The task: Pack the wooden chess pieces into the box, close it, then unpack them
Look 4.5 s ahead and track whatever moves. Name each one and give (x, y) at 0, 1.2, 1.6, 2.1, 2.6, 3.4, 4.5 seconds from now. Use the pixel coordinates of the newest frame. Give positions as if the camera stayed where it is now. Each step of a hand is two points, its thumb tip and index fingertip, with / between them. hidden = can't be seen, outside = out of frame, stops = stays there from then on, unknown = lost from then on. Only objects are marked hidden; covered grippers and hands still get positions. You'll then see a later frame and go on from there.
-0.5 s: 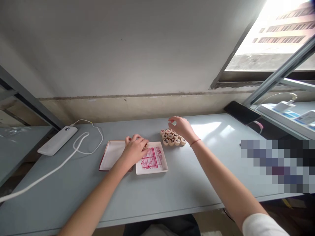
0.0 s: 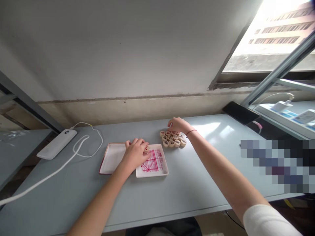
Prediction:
round wooden chess piece: hidden (159, 139) (158, 144) (153, 149) stops
round wooden chess piece: hidden hidden hidden hidden hidden (173, 123) (169, 135)
left hand: (148, 152)/(149, 147) (151, 148)/(152, 146) (152, 150)/(152, 146) (147, 152)/(149, 147) (148, 152)/(149, 147) (152, 151)/(150, 142) (161, 151)/(161, 152)
right hand: (170, 130)/(169, 128) (156, 141)/(157, 139) (158, 147)/(155, 142) (158, 152)/(156, 153) (158, 151)/(156, 151) (173, 126)/(171, 124) (168, 139)/(166, 135)

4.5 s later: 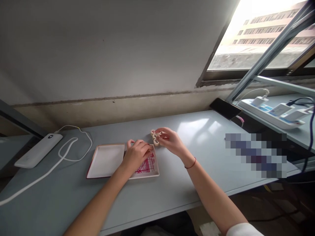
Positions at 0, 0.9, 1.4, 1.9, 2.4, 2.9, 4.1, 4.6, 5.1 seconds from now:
round wooden chess piece: (157, 134) (149, 147) stops
round wooden chess piece: hidden hidden (154, 131) (146, 133) (146, 141) (133, 159) (132, 156) (132, 156) hidden
round wooden chess piece: hidden hidden hidden hidden hidden hidden hidden (158, 128) (143, 142)
left hand: (151, 150)/(150, 151) (140, 152)/(141, 147) (134, 151)/(135, 150) (138, 148)/(137, 136) (134, 156)/(137, 152) (129, 162)/(132, 158) (126, 157)/(132, 149) (128, 154)/(132, 146) (142, 148)/(145, 140)
right hand: (156, 138)/(155, 134) (152, 150)/(147, 147) (153, 132)/(153, 129) (144, 135)/(142, 132) (144, 142)/(145, 139) (141, 159)/(133, 155) (155, 129)/(155, 127) (157, 133)/(157, 130) (140, 147)/(140, 143)

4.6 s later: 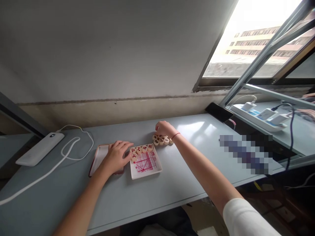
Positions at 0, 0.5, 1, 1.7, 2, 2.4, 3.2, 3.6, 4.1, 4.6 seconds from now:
round wooden chess piece: (157, 129) (144, 141) (145, 147) (140, 155) stops
round wooden chess piece: hidden hidden hidden hidden hidden (162, 130) (150, 139) (148, 144) (149, 149) (146, 154)
left hand: (130, 152)/(133, 145) (144, 146)/(147, 139) (141, 158)/(140, 157) (136, 158)/(141, 147) (143, 158)/(142, 146) (141, 157)/(141, 146) (150, 145)/(152, 135) (147, 148)/(150, 141) (145, 156)/(146, 152) (143, 158)/(144, 145)
right hand: (157, 133)/(156, 131) (142, 145)/(142, 142) (148, 151)/(145, 148) (142, 158)/(141, 159) (156, 134)/(154, 133) (162, 132)/(161, 131) (149, 141)/(148, 140) (148, 145)/(147, 145) (154, 151)/(150, 148) (149, 156)/(148, 155)

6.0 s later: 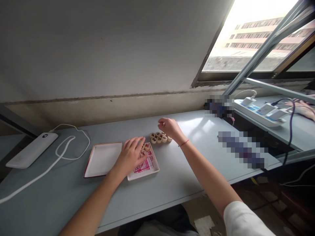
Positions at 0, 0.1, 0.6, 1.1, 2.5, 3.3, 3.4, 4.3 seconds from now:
round wooden chess piece: (161, 125) (153, 133) (154, 137) (153, 143) (149, 151) stops
round wooden chess piece: hidden hidden hidden hidden (149, 136) (141, 144) (145, 142) (134, 165)
left hand: (148, 154)/(147, 139) (148, 152)/(146, 135) (149, 151)/(151, 147) (151, 157)/(149, 157) (137, 181)/(139, 178) (132, 160)/(132, 161) (131, 162)/(130, 164) (126, 152)/(126, 154)
right hand: (160, 127)/(158, 125) (151, 134)/(150, 132) (153, 136)/(153, 138) (154, 146)/(150, 144) (148, 135)/(147, 134) (140, 146)/(139, 145) (143, 143)/(142, 141) (139, 169)/(134, 165)

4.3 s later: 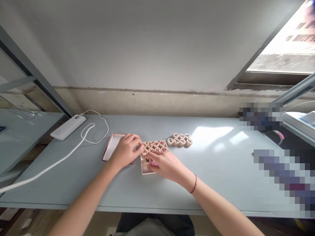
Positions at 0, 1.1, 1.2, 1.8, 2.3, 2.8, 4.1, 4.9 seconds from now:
round wooden chess piece: hidden (168, 130) (159, 136) (162, 142) (153, 158) (152, 157) hidden (152, 153)
round wooden chess piece: hidden hidden hidden hidden hidden hidden (157, 143) (162, 155)
left hand: (142, 145)/(141, 147) (144, 142)/(145, 137) (152, 150)/(152, 137) (152, 162)/(149, 163) (148, 164)/(150, 150) (151, 167)/(156, 144) (158, 152)/(161, 140) (156, 152)/(157, 146)
right hand: (151, 164)/(147, 159) (165, 134)/(166, 129) (156, 140)/(156, 134) (161, 143)/(160, 141) (154, 162)/(150, 162) (154, 160)/(152, 159) (154, 147)/(155, 144) (165, 157)/(161, 156)

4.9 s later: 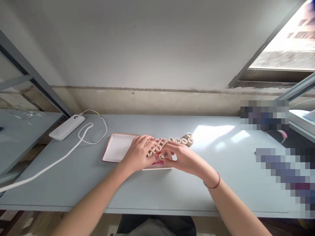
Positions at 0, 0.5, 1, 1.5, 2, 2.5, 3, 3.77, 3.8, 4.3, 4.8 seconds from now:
round wooden chess piece: (190, 136) (190, 136) (186, 133) (182, 131) (176, 138) (176, 141) (174, 149) (169, 155) stops
left hand: (157, 153)/(158, 147) (156, 154)/(158, 142) (157, 155)/(158, 143) (157, 151)/(159, 140) (166, 152)/(169, 146) (168, 157)/(168, 158) (166, 158)/(168, 153) (160, 158)/(161, 143) (160, 158)/(161, 143) unknown
right hand: (167, 158)/(163, 156) (168, 156)/(163, 155) (183, 130)/(187, 130) (179, 129)/(179, 130) (174, 139)/(176, 137) (175, 146)/(174, 142) (171, 155)/(173, 151) (170, 157)/(166, 157) (170, 157)/(166, 157) (171, 157)/(167, 158) (169, 157)/(165, 153)

